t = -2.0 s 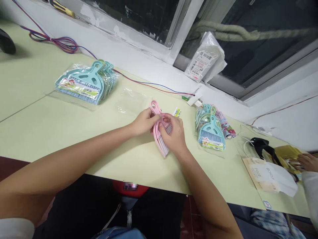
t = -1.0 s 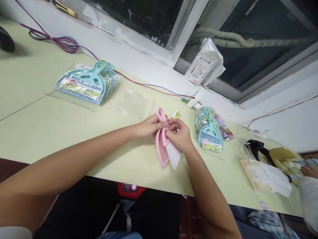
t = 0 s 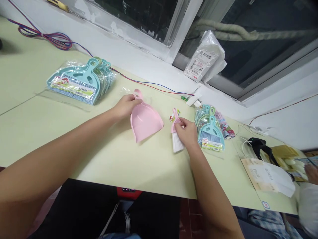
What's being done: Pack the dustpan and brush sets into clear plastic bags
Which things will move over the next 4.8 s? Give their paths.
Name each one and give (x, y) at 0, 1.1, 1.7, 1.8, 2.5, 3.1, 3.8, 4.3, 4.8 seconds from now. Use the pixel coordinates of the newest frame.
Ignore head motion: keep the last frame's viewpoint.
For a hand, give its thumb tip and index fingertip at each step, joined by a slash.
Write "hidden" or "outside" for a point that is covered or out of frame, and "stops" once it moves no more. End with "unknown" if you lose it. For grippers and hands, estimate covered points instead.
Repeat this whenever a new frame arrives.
pink dustpan: (145, 121) (143, 132) (143, 132) (143, 132) (143, 132) (143, 132) (148, 133) (158, 137) (159, 142)
pink brush with white bristles: (176, 131) (174, 133) (174, 133) (174, 133) (174, 133) (174, 133) (175, 133) (177, 131) (163, 140)
left hand: (143, 101)/(143, 104) (134, 94)/(135, 90) (137, 97)/(137, 100) (137, 98)/(137, 101) (123, 74)/(143, 88) (128, 78)/(145, 92) (141, 120)/(136, 121) (147, 120)/(140, 126) (147, 118)/(148, 119)
right hand: (178, 124)/(177, 119) (182, 120)/(183, 116) (181, 121)/(181, 119) (179, 122)/(177, 121) (178, 122)/(176, 121) (178, 123)/(177, 122) (175, 127)/(177, 124) (179, 124)/(179, 119) (163, 135)/(159, 128)

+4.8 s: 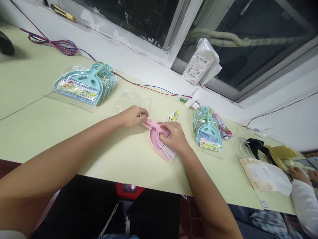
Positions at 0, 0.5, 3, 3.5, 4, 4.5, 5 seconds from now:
green and white label card: (173, 116) (173, 116) hidden (173, 119) (168, 117) (162, 119) (160, 118)
left hand: (147, 117)/(148, 120) (155, 131)/(155, 133) (152, 134)/(154, 134) (154, 131)/(155, 133) (154, 130)/(153, 131) (157, 124)/(164, 107) (152, 117)/(161, 113)
right hand: (162, 134)/(158, 127) (158, 137)/(155, 133) unknown

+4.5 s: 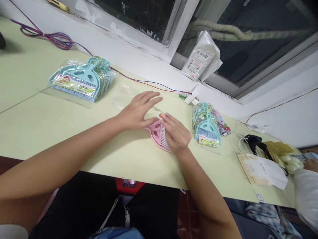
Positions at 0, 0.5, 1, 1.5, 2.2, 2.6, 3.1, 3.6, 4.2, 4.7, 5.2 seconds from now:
green and white label card: (160, 114) (158, 114) (160, 119) (160, 110) (161, 121) (159, 121) (157, 116) (160, 130) (163, 126) (168, 132) (169, 134)
left hand: (156, 120)/(163, 103) (150, 113)/(159, 109) (153, 115)/(159, 113) (139, 99)/(150, 95) (156, 125)/(164, 112) (152, 122)/(154, 116) (151, 120)/(150, 112) (154, 127)/(156, 122) (148, 129)/(149, 120) unknown
right hand: (163, 128)/(158, 121) (166, 128)/(160, 122) (163, 120)/(162, 116) (171, 117)/(173, 113) (167, 122)/(167, 115) (159, 125)/(158, 118) (170, 118)/(171, 113) (164, 126)/(164, 123) (168, 131)/(170, 128) (173, 136)/(176, 135) (174, 138)/(179, 137)

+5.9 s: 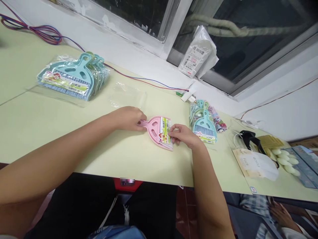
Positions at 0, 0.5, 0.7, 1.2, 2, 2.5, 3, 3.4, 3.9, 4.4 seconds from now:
pink dustpan: (158, 132) (159, 132) (159, 133) (159, 133) (160, 130) (162, 126) (170, 120) (170, 120) (169, 118) (165, 121)
pink brush with white bristles: (158, 130) (159, 130) (160, 131) (160, 131) (160, 128) (162, 125) (170, 118) (170, 118) (169, 116) (165, 119)
green and white label card: (164, 131) (164, 131) (164, 131) (163, 132) (163, 130) (167, 126) (175, 121) (174, 120) (172, 118) (169, 121)
clear plastic bag: (128, 96) (128, 96) (128, 96) (128, 96) (128, 96) (128, 96) (129, 97) (130, 98) (142, 109) (148, 112)
left hand: (145, 129)/(139, 127) (146, 130)/(147, 124) (155, 134)/(163, 126) (161, 138)/(164, 135) (146, 128)/(147, 126) (145, 124)/(151, 119) (138, 105)/(134, 97) (140, 110)/(135, 100) (148, 125)/(150, 118) (147, 125)/(149, 122)
right hand: (167, 134)/(171, 134) (166, 133)/(169, 134) (166, 133)/(169, 134) (169, 130)/(172, 132) (174, 123)/(174, 129) (175, 121)/(171, 122) (184, 119)/(180, 117) (183, 119)/(180, 117) (182, 118)/(178, 115) (178, 120)/(175, 118)

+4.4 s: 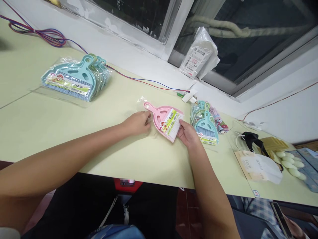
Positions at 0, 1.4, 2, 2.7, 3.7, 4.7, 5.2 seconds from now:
pink dustpan: (166, 121) (164, 122) (170, 123) (172, 121) (165, 123) (158, 123) (159, 123)
pink brush with white bristles: (165, 119) (164, 121) (169, 121) (171, 120) (165, 122) (158, 121) (159, 121)
green and white label card: (169, 121) (164, 122) (172, 123) (173, 122) (165, 123) (160, 124) (162, 123)
clear plastic bag: (148, 113) (150, 109) (146, 112) (139, 105) (145, 109) (134, 116) (142, 115)
left hand: (148, 125)/(150, 122) (155, 119)/(156, 116) (147, 112)/(148, 108) (148, 115)/(152, 110) (154, 118)/(155, 115) (127, 101)/(122, 104) (136, 106)/(138, 102)
right hand: (179, 121)/(176, 119) (175, 119)/(173, 119) (183, 120)/(181, 119) (185, 120)/(183, 119) (177, 121)/(174, 120) (172, 122)/(169, 121) (172, 122)/(170, 120)

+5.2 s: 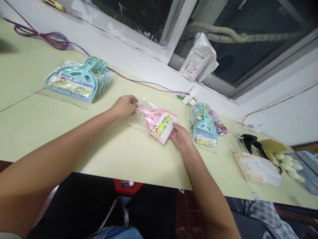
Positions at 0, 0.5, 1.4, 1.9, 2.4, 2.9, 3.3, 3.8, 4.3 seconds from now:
pink dustpan: (160, 124) (161, 123) (158, 122) (153, 116) (151, 114) (150, 112) stops
pink brush with white bristles: (159, 122) (161, 121) (158, 120) (153, 114) (151, 112) (150, 111) stops
green and white label card: (162, 125) (164, 125) (162, 123) (156, 116) (155, 115) (154, 114) (154, 112) stops
clear plastic bag: (143, 116) (145, 115) (149, 116) (154, 116) (154, 115) (154, 114) (153, 112) stops
left hand: (137, 108)/(139, 104) (142, 105)/(141, 105) (142, 106)/(140, 107) (135, 101)/(134, 101) (134, 99)/(132, 99) stops
right hand: (172, 124)/(170, 122) (174, 122)/(172, 122) (178, 120)/(174, 120) (179, 121)/(178, 121) (165, 131)/(165, 131) (172, 127)/(175, 131) (155, 132)/(156, 127) (162, 129)/(159, 129) (163, 129)/(160, 130)

